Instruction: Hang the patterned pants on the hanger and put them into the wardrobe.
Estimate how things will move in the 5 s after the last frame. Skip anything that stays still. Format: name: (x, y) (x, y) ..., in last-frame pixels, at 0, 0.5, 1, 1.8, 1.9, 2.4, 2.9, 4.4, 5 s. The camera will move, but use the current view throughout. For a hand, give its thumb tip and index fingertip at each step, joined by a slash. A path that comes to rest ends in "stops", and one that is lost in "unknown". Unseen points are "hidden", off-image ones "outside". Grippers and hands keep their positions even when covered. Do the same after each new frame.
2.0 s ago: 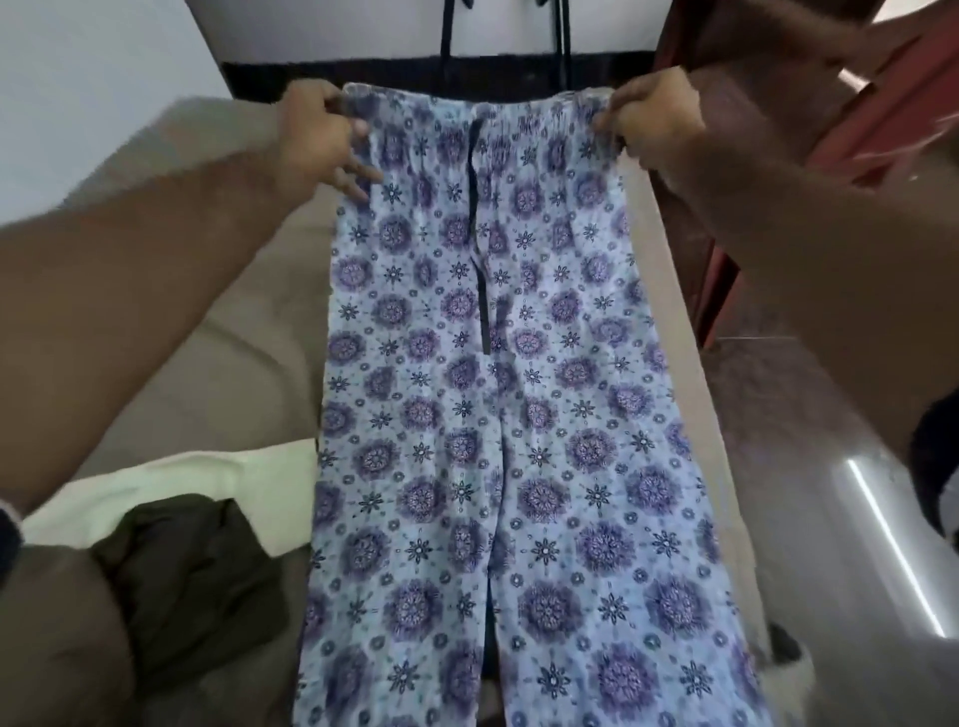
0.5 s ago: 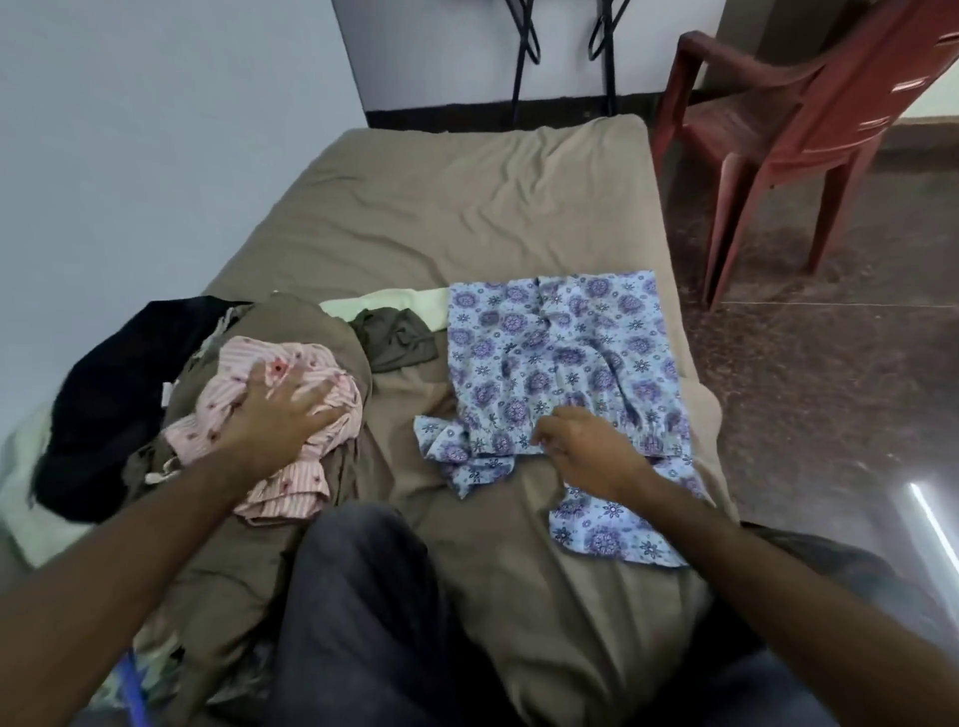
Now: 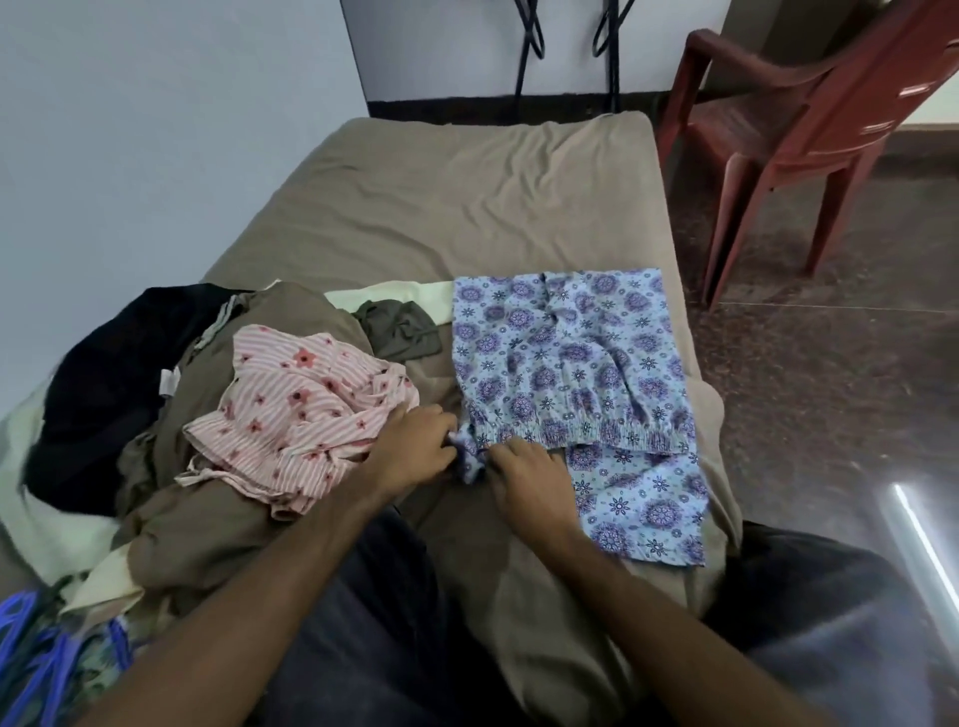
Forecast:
blue and purple patterned pants: (572, 382) (571, 390) (570, 389) (567, 390) (568, 390) (571, 394) (569, 383) (575, 417) (575, 417)
blue plastic hanger: hidden hidden hidden hidden hidden hidden hidden outside (13, 489)
left hand: (453, 446)/(450, 430) (479, 476)/(465, 496) (468, 473)/(451, 493) (579, 547)/(578, 491) (593, 532)/(579, 496) (492, 457)/(502, 420) (472, 386)/(475, 387) outside outside
right hand: (491, 471)/(494, 463) (482, 483)/(477, 497) (489, 490)/(502, 474) (633, 564)/(616, 527) (635, 547)/(617, 531) (644, 473)/(619, 424) (666, 385)/(627, 370) outside (76, 464)/(41, 496)

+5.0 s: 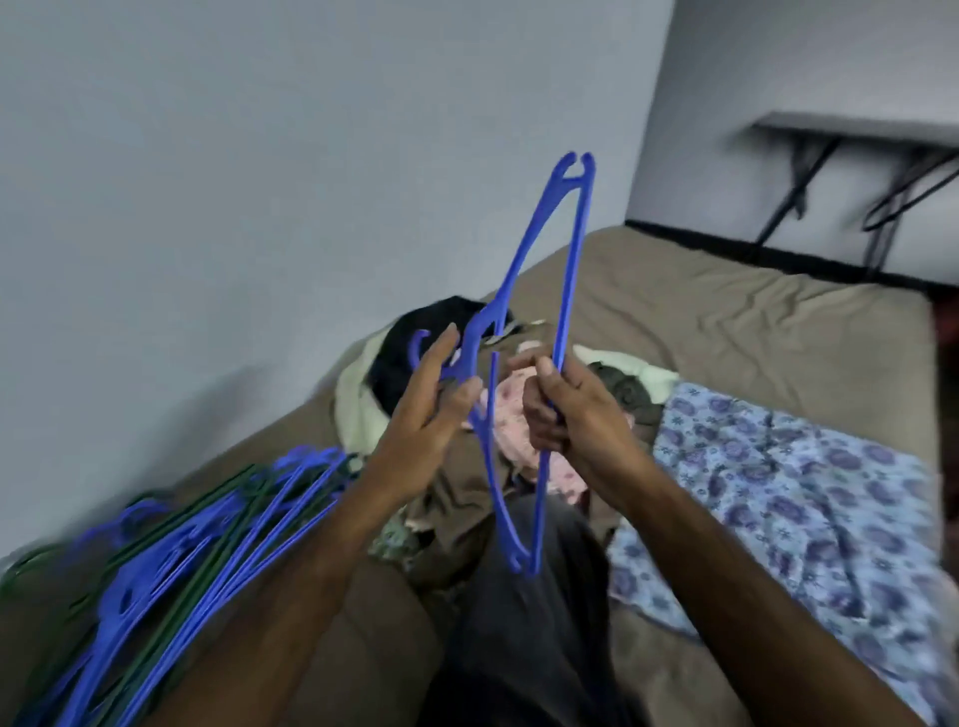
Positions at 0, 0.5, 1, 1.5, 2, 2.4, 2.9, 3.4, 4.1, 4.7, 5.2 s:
blue and purple patterned pants: (794, 517) (794, 517) (794, 517) (794, 517) (790, 509) (779, 505) (839, 540) (816, 512) (768, 550) (773, 526) (820, 446)
blue plastic hanger: (502, 360) (714, 402) (794, 523) (879, 535) (789, 557) (778, 555) (801, 511) (809, 440) (783, 418) (781, 387) (890, 253)
left hand: (484, 384)/(461, 336) (659, 345)/(689, 359) (703, 428)/(744, 439) (821, 590)/(798, 586) (769, 582)/(806, 577) (769, 574)/(783, 574) (806, 527)/(813, 533) (798, 527)/(830, 526) (792, 531)/(826, 507) (786, 531)/(826, 507) (797, 292)/(813, 247)
right hand: (535, 361)/(509, 370) (684, 477)/(679, 472) (864, 499)/(924, 486) outside/(944, 513) (831, 504)/(812, 521) (805, 515)/(801, 518) (825, 465)/(825, 469) (827, 405)/(834, 407) (804, 387)/(804, 388) (804, 361)/(797, 368) (933, 205)/(918, 212)

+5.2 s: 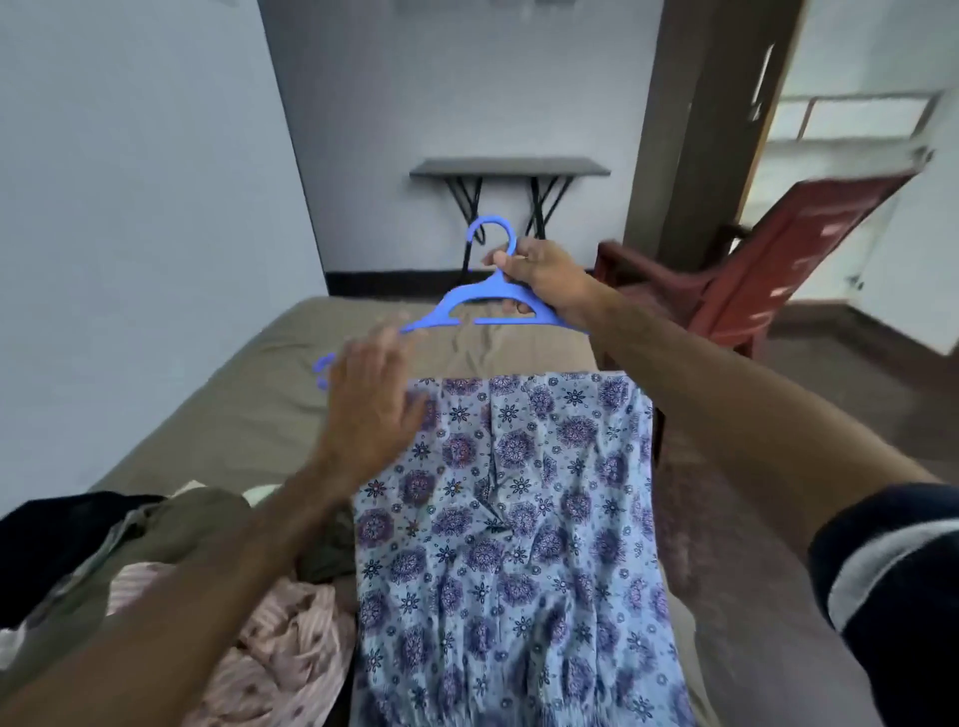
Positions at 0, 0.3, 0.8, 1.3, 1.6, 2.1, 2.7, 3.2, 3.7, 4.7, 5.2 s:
blue and purple patterned pants: (509, 547) (529, 472) (585, 357) outside outside outside outside outside outside outside outside
blue plastic hanger: (487, 315) (527, 143) (613, 126) outside outside outside outside outside outside outside outside
left hand: (419, 387)/(412, 333) (361, 175)/(341, 182) (501, 133)/(486, 148) outside outside outside outside outside outside outside outside
right hand: (497, 262)/(491, 269) (556, 57)/(546, 64) (712, 172)/(717, 182) outside outside outside outside outside outside outside outside

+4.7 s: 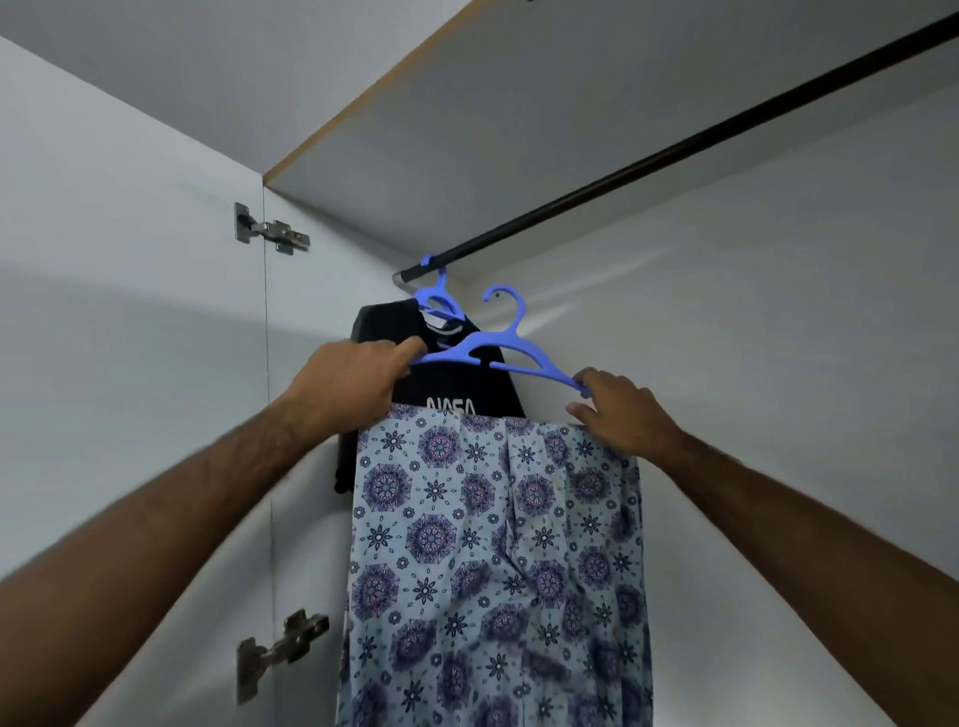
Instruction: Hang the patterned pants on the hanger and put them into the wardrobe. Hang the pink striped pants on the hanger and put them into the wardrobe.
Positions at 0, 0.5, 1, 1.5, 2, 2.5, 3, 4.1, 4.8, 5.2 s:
blue and purple patterned pants: (499, 573) (477, 470) (484, 447) (462, 447) (472, 459) (483, 457) hidden hidden hidden hidden
blue plastic hanger: (498, 360) (470, 324) (467, 303) (451, 310) (455, 312) hidden hidden hidden hidden hidden
left hand: (398, 366)/(416, 349) (416, 317)/(429, 304) (419, 297)/(425, 275) (394, 305)/(390, 296) (406, 346)/(401, 314) (284, 699)/(264, 612) unknown
right hand: (567, 406)/(577, 388) (497, 358)/(510, 347) (462, 344)/(469, 336) (450, 355)/(454, 340) (451, 374)/(462, 344) (321, 648)/(330, 560) unknown

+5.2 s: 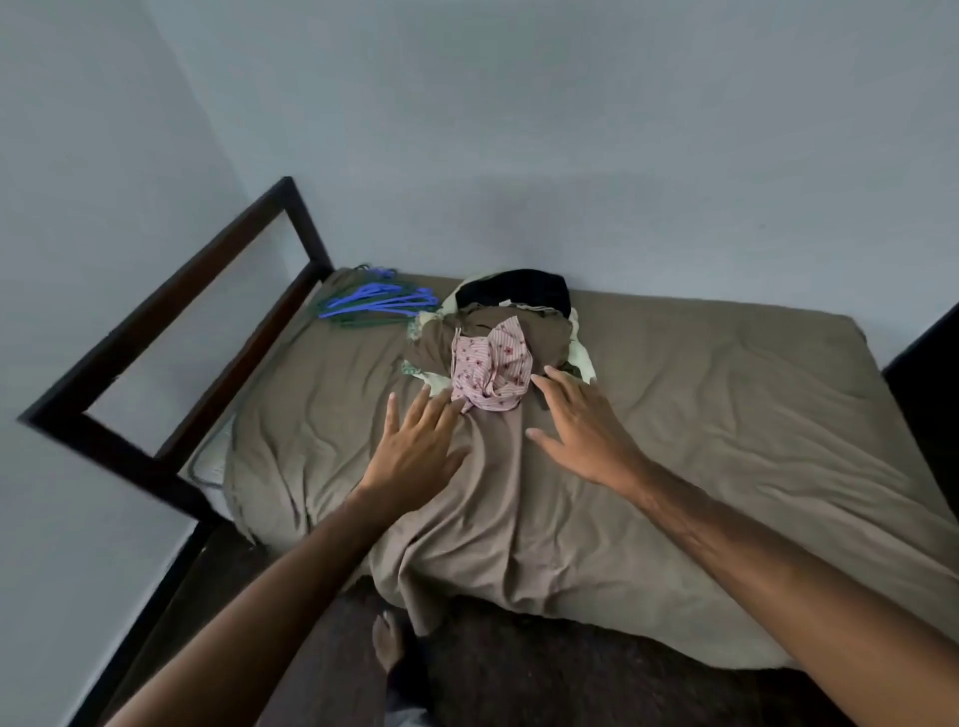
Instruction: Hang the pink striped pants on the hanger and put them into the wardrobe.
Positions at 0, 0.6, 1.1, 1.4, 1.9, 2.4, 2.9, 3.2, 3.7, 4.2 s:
pink striped floral pants: (491, 364) (491, 364) (487, 372) (508, 336) (601, 332) (638, 380) (592, 383) (534, 346) (490, 311) (434, 244)
left hand: (465, 454)/(453, 414) (414, 380)/(416, 371) (448, 385)/(447, 364) (491, 339)/(494, 334) (651, 277)/(655, 278) (680, 303)/(702, 293) (610, 326)/(607, 329) (530, 235)/(531, 230) (479, 187)/(485, 176) (392, 57)/(404, 52)
right hand: (530, 435)/(539, 381) (464, 373)/(472, 359) (472, 358)/(467, 351) (519, 316)/(524, 302) (626, 302)/(645, 293) (692, 335)/(688, 336) (611, 362)/(614, 347) (531, 342)/(538, 333) (432, 207)/(435, 207) (294, 97)/(319, 93)

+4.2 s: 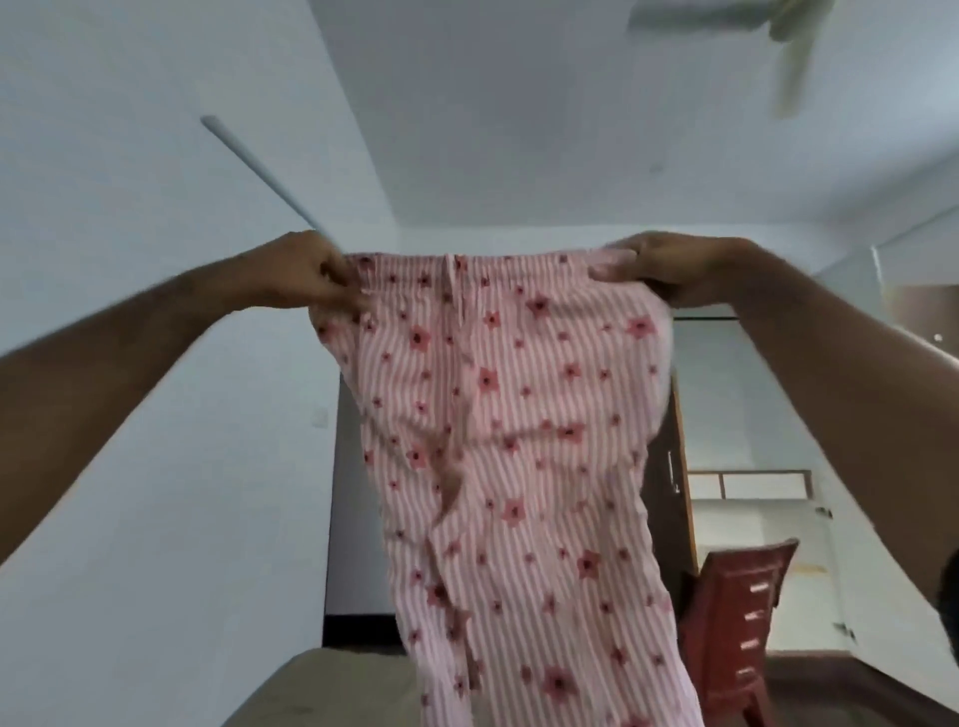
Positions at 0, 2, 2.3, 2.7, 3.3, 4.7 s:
pink striped floral pants: (509, 495) outside outside outside outside outside
left hand: (369, 309)/(360, 311) (422, 591)/(430, 589) (418, 630)/(426, 632) outside outside outside
right hand: (585, 286)/(586, 294) (544, 566)/(552, 569) (552, 616)/(560, 622) outside outside outside

